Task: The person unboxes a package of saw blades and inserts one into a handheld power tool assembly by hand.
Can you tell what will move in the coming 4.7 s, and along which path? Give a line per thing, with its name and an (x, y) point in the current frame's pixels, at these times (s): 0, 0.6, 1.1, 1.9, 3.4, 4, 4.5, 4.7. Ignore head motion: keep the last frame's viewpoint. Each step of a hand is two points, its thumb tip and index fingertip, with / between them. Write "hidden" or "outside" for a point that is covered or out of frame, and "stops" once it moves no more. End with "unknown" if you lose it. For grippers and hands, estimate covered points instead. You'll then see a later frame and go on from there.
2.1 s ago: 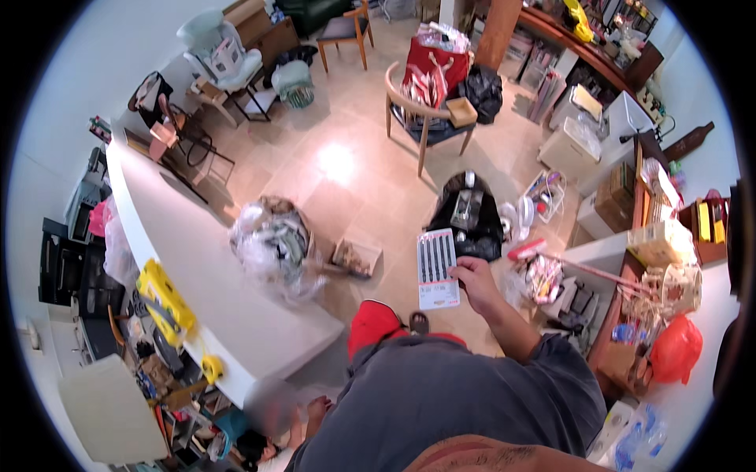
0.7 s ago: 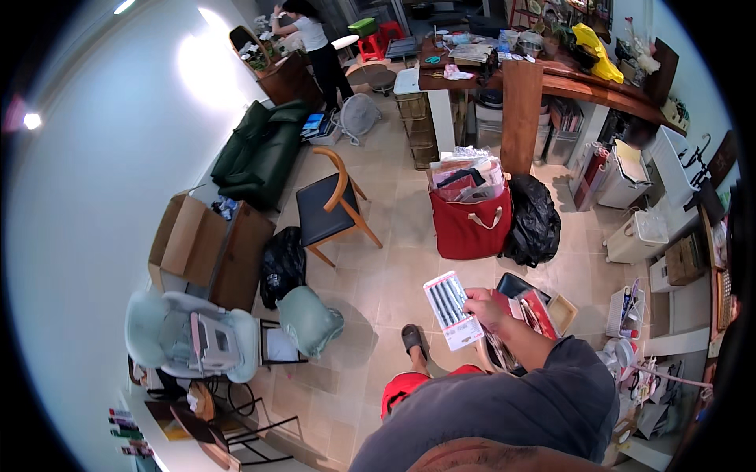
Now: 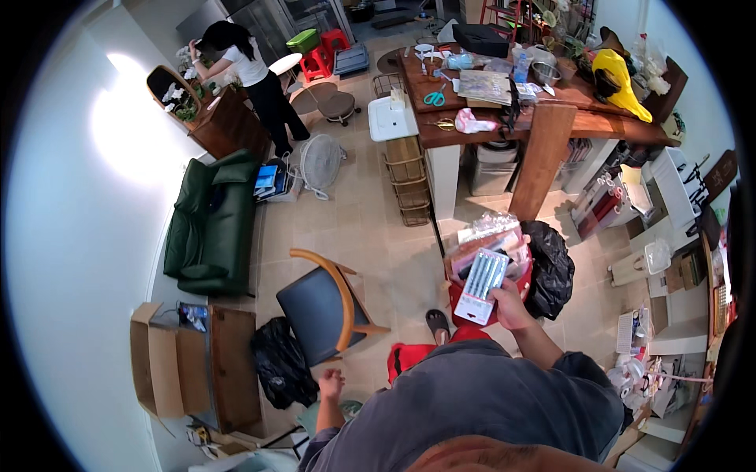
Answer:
white pack of saw blades: (482, 286) (379, 152) (358, 104) (374, 77) (395, 72) (387, 64) stops
left hand: (335, 370)/(338, 370) (276, 317)/(274, 317) (272, 157)/(272, 157) (318, 81)/(319, 82) (387, 63)/(389, 61) (384, 65)/(385, 63) (387, 60)/(389, 62) (386, 59)/(388, 62)
right hand: (489, 294)/(480, 278) (381, 158)/(380, 149) (358, 107)/(363, 103) (371, 76)/(378, 79) (387, 75)/(395, 75) (387, 65)/(389, 67) stops

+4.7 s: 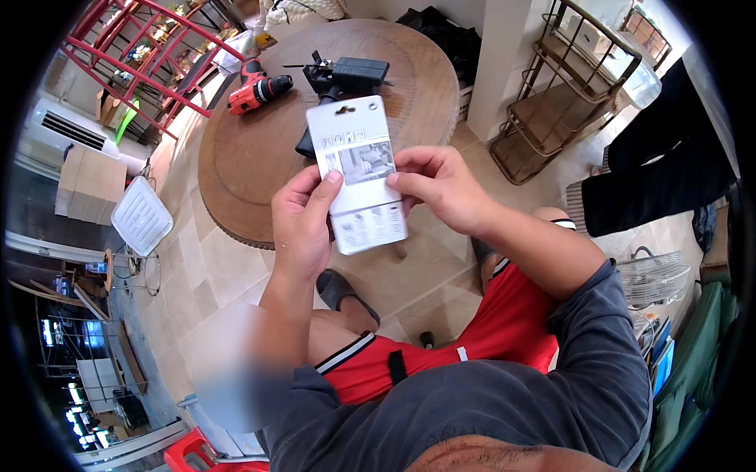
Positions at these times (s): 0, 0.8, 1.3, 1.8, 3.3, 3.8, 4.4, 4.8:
white pack of saw blades: (357, 175) (376, 189) (384, 237) (367, 190) (355, 181) (364, 181) (370, 181) (371, 179)
left hand: (335, 173)/(346, 163) (369, 245)/(375, 234) (373, 249)/(383, 235) (354, 234)/(372, 221) (333, 201)/(334, 195) (355, 198)/(359, 196) (362, 189)/(365, 189) (368, 184)/(371, 184)
right hand: (390, 175)/(379, 177) (407, 220)/(399, 203) (397, 230)/(388, 218) (376, 212)/(378, 205) (357, 202)/(356, 200) (368, 206)/(367, 201) (386, 192)/(385, 199) (397, 191)/(396, 177)

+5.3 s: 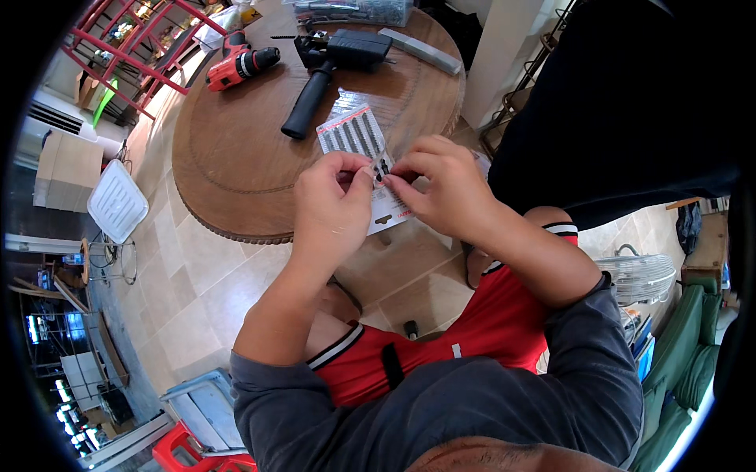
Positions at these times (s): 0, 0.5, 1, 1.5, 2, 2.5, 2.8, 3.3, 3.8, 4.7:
white pack of saw blades: (365, 163) (364, 165) (359, 161) (347, 147) (348, 151) (344, 157) (346, 163) (351, 163) (350, 165) (361, 183)
thin black saw blade: hidden hidden (376, 144) (376, 144) (376, 144) (376, 144) (376, 144) (372, 142) (373, 144) (376, 160)
left hand: (367, 170)/(368, 167) (366, 171)/(366, 170) (348, 240)/(377, 202) (352, 255)/(381, 206) (357, 261)/(381, 204) (359, 255)/(380, 202) (365, 253)/(380, 201) (385, 239)/(383, 195) (401, 219)/(387, 186) (386, 235)/(370, 188)
right hand: (394, 182)/(398, 174) (396, 177)/(400, 174) (410, 187)/(408, 178) (415, 190)/(414, 179) (420, 189)/(416, 178) (411, 183)/(411, 174) (406, 179)/(408, 172) (405, 169)/(409, 168) (411, 157)/(418, 159) (402, 191)/(415, 198)

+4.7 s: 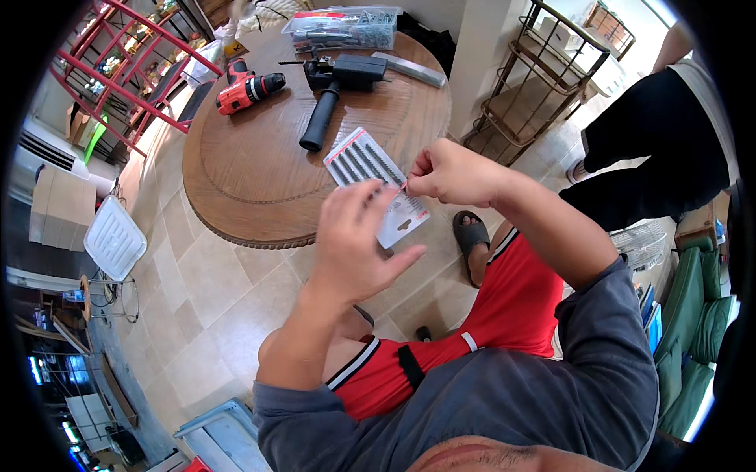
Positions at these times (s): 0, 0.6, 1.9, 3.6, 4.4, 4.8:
white pack of saw blades: (376, 183) (359, 186) (246, 183) stops
thin black saw blade: (384, 164) (359, 165) (371, 157) (394, 201) (329, 181) (284, 182)
round brown rolling stool: hidden hidden hidden hidden (444, 333) (456, 342)
left hand: (401, 227)/(384, 186) (296, 170)/(301, 169) (195, 196)/(186, 192) (385, 227)/(400, 221) (331, 193)/(338, 196) (289, 199)/(288, 200)
right hand: (408, 190)/(420, 195) (402, 168)/(408, 167) (410, 163)/(417, 167) (395, 205)/(389, 203) (431, 320)/(421, 312) (441, 359)/(439, 352)

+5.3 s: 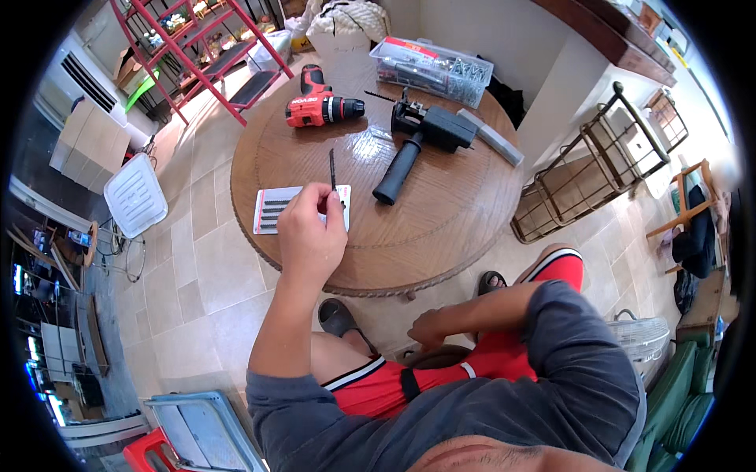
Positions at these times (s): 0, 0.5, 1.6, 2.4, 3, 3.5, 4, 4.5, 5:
thin black saw blade: (333, 175) (323, 189) (333, 192) (330, 196) (324, 190) (321, 186) stops
black saw attachment with handle: (433, 125) (433, 124) (436, 200) stops
slim gray plastic case: (491, 137) hidden (477, 132) (460, 136) stops
clear plastic hardware box: (431, 71) (431, 71) (431, 71) (428, 76) (438, 98) (447, 97) stops
left hand: (333, 198)/(330, 198) (366, 207)/(354, 193) (365, 236)/(358, 211) (347, 218)/(342, 199) (347, 211)/(341, 191) (356, 211)/(351, 193) (355, 213)/(354, 198) stops
right hand: (421, 361)/(421, 340) (442, 141)/(464, 117) (480, 143)/(485, 140) (468, 101)/(473, 62) (433, 113)/(435, 97) (429, 108)/(444, 100) (446, 61)/(450, 66) (451, 73)/(461, 72) (426, 122)/(417, 98)

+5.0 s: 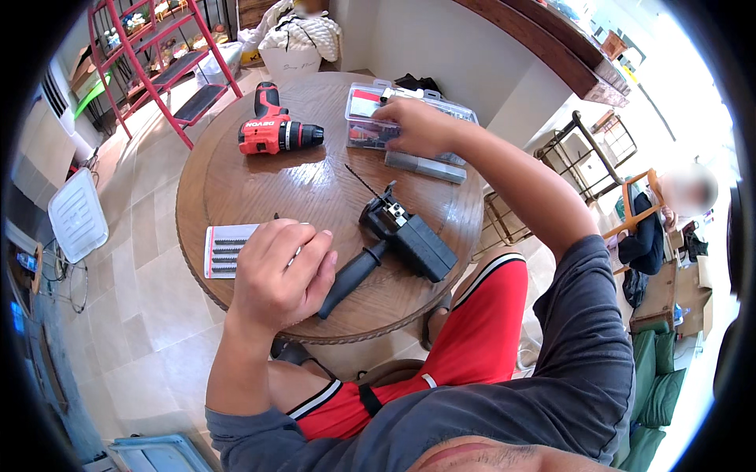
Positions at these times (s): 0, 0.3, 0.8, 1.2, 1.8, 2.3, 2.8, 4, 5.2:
black saw attachment with handle: (408, 236) (408, 236) (408, 236) (408, 236) (408, 236) (408, 236) (408, 236) (403, 238) (384, 234)
left hand: (322, 252)/(325, 239) (323, 255)/(325, 243) (324, 255)/(327, 243) (321, 259)/(323, 243) (348, 257)/(344, 245) (365, 249)/(349, 246) (362, 248)/(347, 246) (361, 213)/(360, 209) (351, 203)/(352, 199)
right hand: (387, 150)/(378, 124) (388, 141)/(386, 129) (382, 137)/(383, 132) (378, 135)/(387, 129) (400, 130)/(401, 126) (399, 114)/(404, 105) (393, 111)/(407, 112) (406, 278)/(405, 216) (385, 271)/(389, 208)

